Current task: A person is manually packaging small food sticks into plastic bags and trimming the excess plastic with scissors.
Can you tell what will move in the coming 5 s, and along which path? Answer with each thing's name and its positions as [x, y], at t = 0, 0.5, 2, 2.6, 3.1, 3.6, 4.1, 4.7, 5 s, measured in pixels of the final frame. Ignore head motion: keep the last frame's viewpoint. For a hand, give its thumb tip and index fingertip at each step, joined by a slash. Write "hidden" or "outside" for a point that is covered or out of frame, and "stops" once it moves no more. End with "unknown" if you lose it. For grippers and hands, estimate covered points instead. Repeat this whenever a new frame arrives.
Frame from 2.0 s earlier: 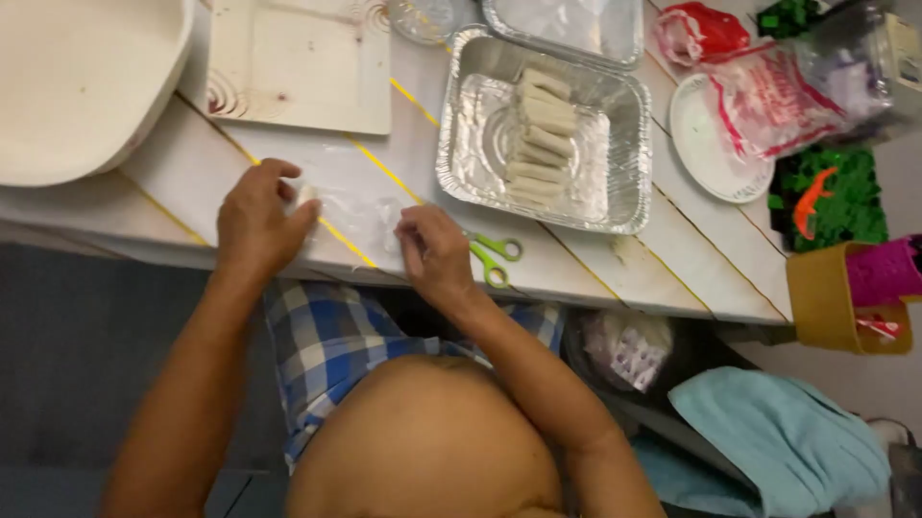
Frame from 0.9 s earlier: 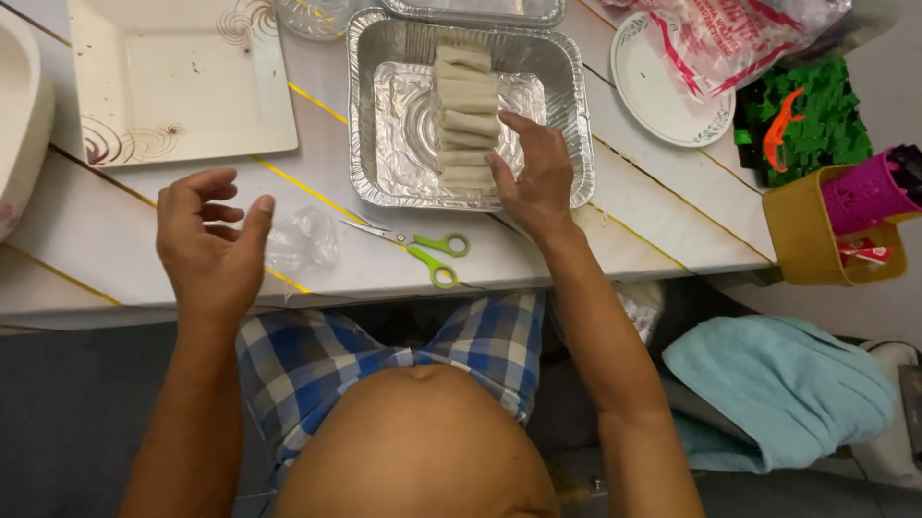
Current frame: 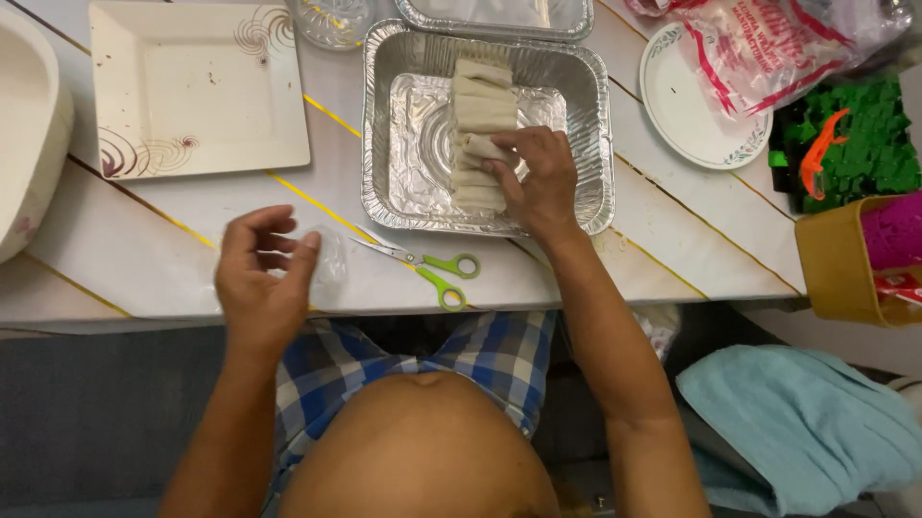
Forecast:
white spring roll: [487, 147] [508, 169] [321, 255] [205, 266] [213, 264] [215, 268] [216, 271] [287, 276] [368, 286]
clear plastic bag with a spring roll: [314, 263] [314, 263] [314, 263] [250, 274] [266, 263] [272, 262] [272, 264] [282, 252] [282, 252]
left hand: [314, 236]/[286, 212] [400, 242]/[381, 211] [336, 260]/[318, 250] [213, 261]/[197, 255] [218, 257]/[203, 257] [221, 262]/[205, 262] [222, 264]/[206, 266] [295, 282]/[275, 264] [371, 289]/[361, 281]
right hand: [485, 160]/[494, 139] [497, 182]/[501, 163] [405, 305]/[401, 274] [272, 314]/[251, 285] [291, 302]/[281, 285] [297, 300]/[286, 285] [296, 305]/[284, 287] [342, 308]/[344, 265] [391, 317]/[401, 263]

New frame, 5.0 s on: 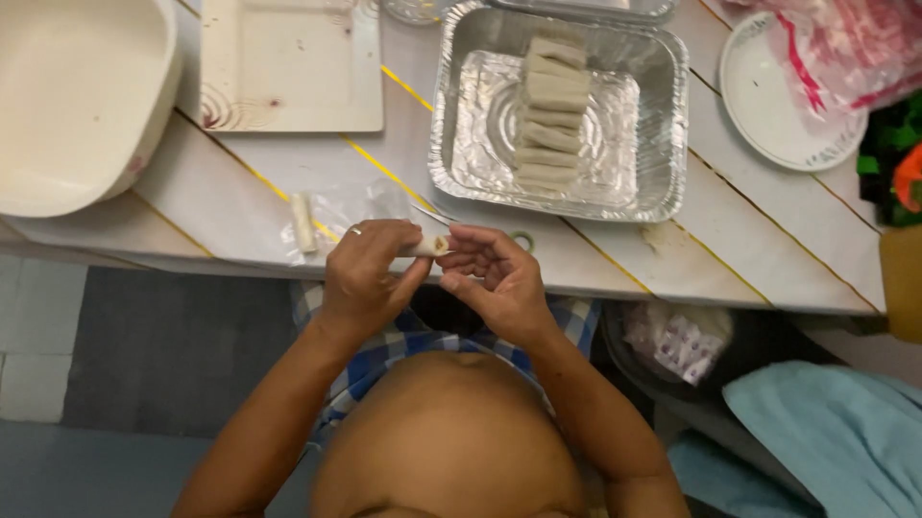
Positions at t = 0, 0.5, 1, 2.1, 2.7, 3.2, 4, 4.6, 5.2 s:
white spring roll: [425, 246] [468, 262] [386, 228] [421, 200] [462, 200] [467, 186] [400, 202] [407, 204] [414, 210]
green-handled scissors: [507, 240] [507, 240] [484, 222] [509, 232] [538, 223] [555, 229] [468, 249] [454, 248] [458, 252]
left hand: [427, 250]/[419, 240] [481, 274]/[483, 232] [407, 243]/[395, 215] [436, 206]/[422, 170] [477, 211]/[470, 180] [487, 193]/[479, 173] [427, 208]/[410, 185] [434, 211]/[420, 190] [438, 218]/[431, 196]
right hand: [443, 280]/[458, 229] [482, 272]/[491, 238] [497, 255]/[501, 235] [544, 260]/[535, 244] [568, 256]/[554, 233] [574, 266]/[571, 235] [479, 314]/[469, 281] [463, 311]/[450, 281] [465, 315]/[452, 285]

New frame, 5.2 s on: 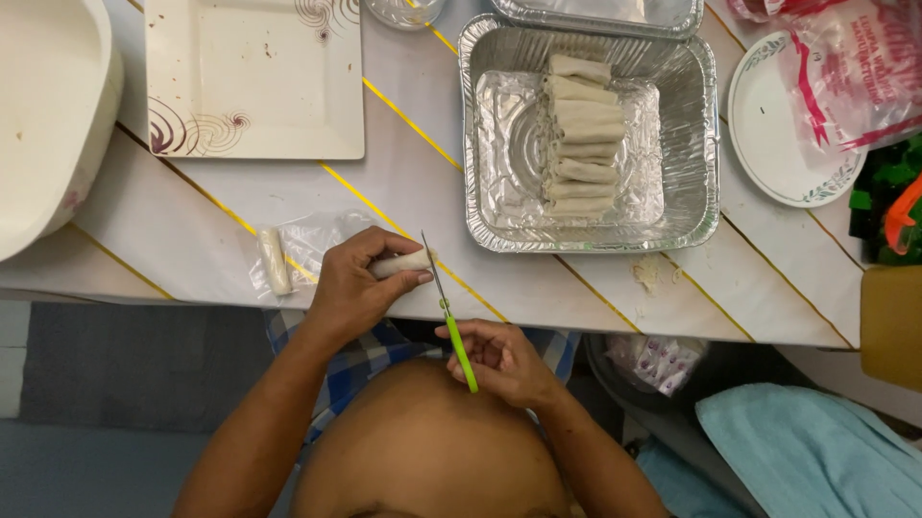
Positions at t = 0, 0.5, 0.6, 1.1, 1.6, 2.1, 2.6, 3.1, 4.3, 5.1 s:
green-handled scissors: [449, 317] [452, 316] [452, 316] [456, 318] [462, 318] [461, 322] [487, 309] [470, 320] [475, 317] [456, 323]
right hand: [453, 372]/[440, 333] [452, 370]/[442, 333] [454, 368]/[443, 334] [456, 366]/[445, 335] [463, 373]/[449, 335] [463, 378]/[448, 342] [498, 358]/[498, 315] [470, 375]/[457, 336] [480, 372]/[466, 333] [458, 379]/[446, 338]

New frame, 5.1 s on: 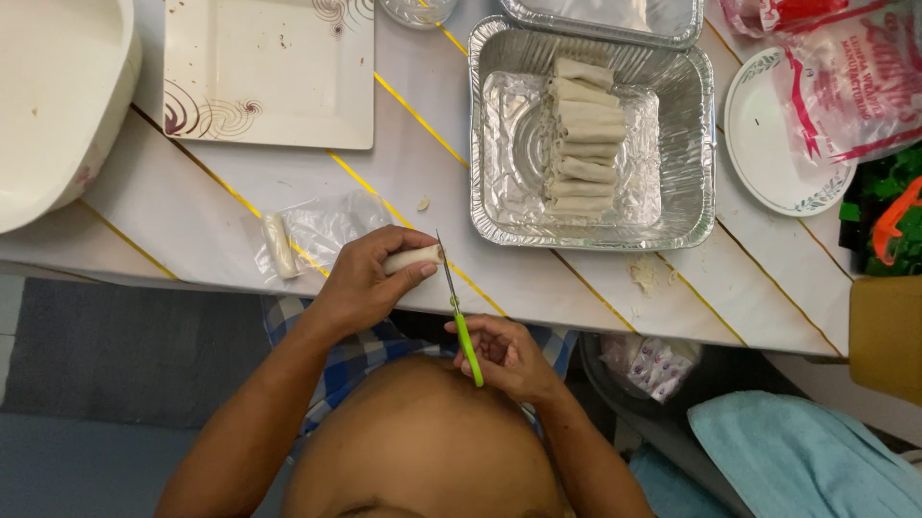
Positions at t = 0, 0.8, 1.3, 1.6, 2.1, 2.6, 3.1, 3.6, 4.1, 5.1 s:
white spring roll: [412, 259] [412, 260] [413, 261] [412, 262] [415, 262] [416, 263] [417, 265] [419, 266] [411, 266] [428, 281]
green-handled scissors: [458, 314] [453, 316] [453, 318] [454, 318] [457, 317] [455, 316] [455, 317] [459, 318] [504, 274] [534, 256]
left hand: [433, 262]/[433, 241] [434, 265]/[430, 241] [433, 264]/[431, 245] [432, 259]/[434, 244] [434, 262]/[438, 247] [434, 261]/[438, 247] [433, 262]/[441, 254] [432, 264]/[442, 259] [429, 271]/[435, 248] [447, 298]/[448, 265]
right hand: [459, 367]/[447, 328] [455, 369]/[442, 334] [448, 369]/[439, 334] [452, 369]/[441, 334] [457, 370]/[445, 329] [452, 369]/[442, 329] [453, 366]/[442, 329] [458, 361]/[451, 327] [519, 310]/[523, 280] [448, 285]/[453, 267]

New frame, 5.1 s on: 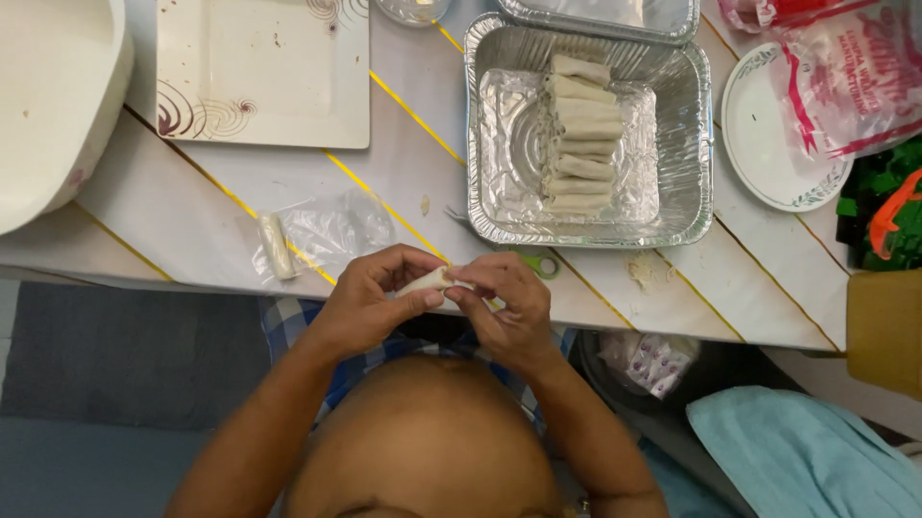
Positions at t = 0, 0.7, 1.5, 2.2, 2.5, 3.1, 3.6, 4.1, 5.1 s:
white spring roll: [426, 283] [431, 280] [439, 284] [438, 286] [434, 292] [433, 288] [433, 306] [430, 304] [428, 297]
left hand: [445, 300]/[446, 267] [444, 289]/[449, 272] [446, 287]/[456, 278] [446, 286]/[460, 280] [440, 286]/[456, 289] [437, 288]/[448, 280] [450, 322]/[440, 286] [450, 316]/[443, 291] [445, 294]/[447, 279]
right hand: [447, 287]/[451, 269] [456, 289]/[461, 271] [454, 291]/[458, 274] [451, 286]/[451, 275] [453, 293]/[454, 275] [459, 301]/[475, 250] [449, 315]/[451, 269] [449, 316]/[450, 274] [461, 298]/[465, 252]

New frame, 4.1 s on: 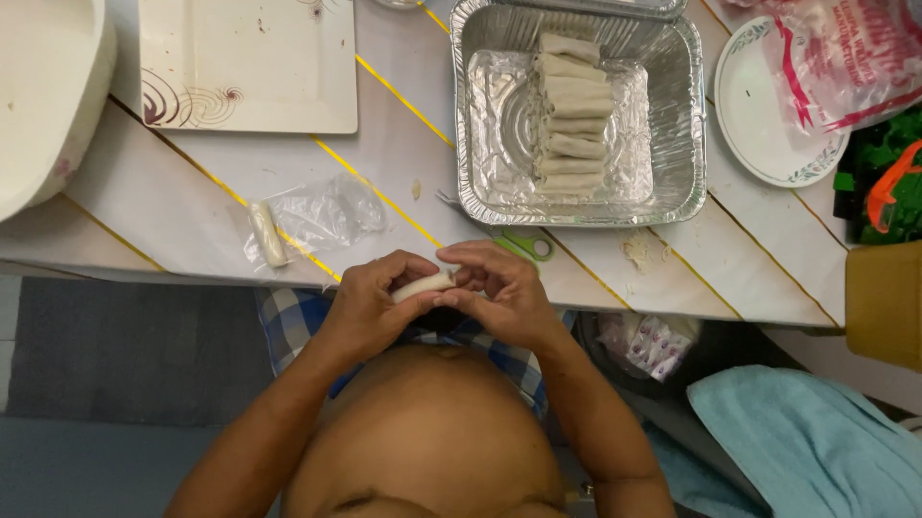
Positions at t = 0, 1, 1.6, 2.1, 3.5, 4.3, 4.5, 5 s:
white spring roll: [424, 286] [421, 279] [417, 264] [422, 270] [433, 290] [418, 290] [417, 290] [395, 299]
left hand: [444, 297]/[436, 273] [438, 275]/[440, 261] [414, 253]/[414, 229] [421, 255]/[414, 253] [419, 283]/[433, 278] [429, 294]/[437, 280] [429, 295]/[435, 278] [411, 297]/[417, 282]
right hand: [442, 297]/[442, 255] [453, 279]/[457, 232] [446, 309]/[459, 262] [446, 295]/[463, 279] [445, 304]/[455, 284] [439, 296]/[446, 289] [438, 295]/[448, 288] [413, 304]/[424, 265]

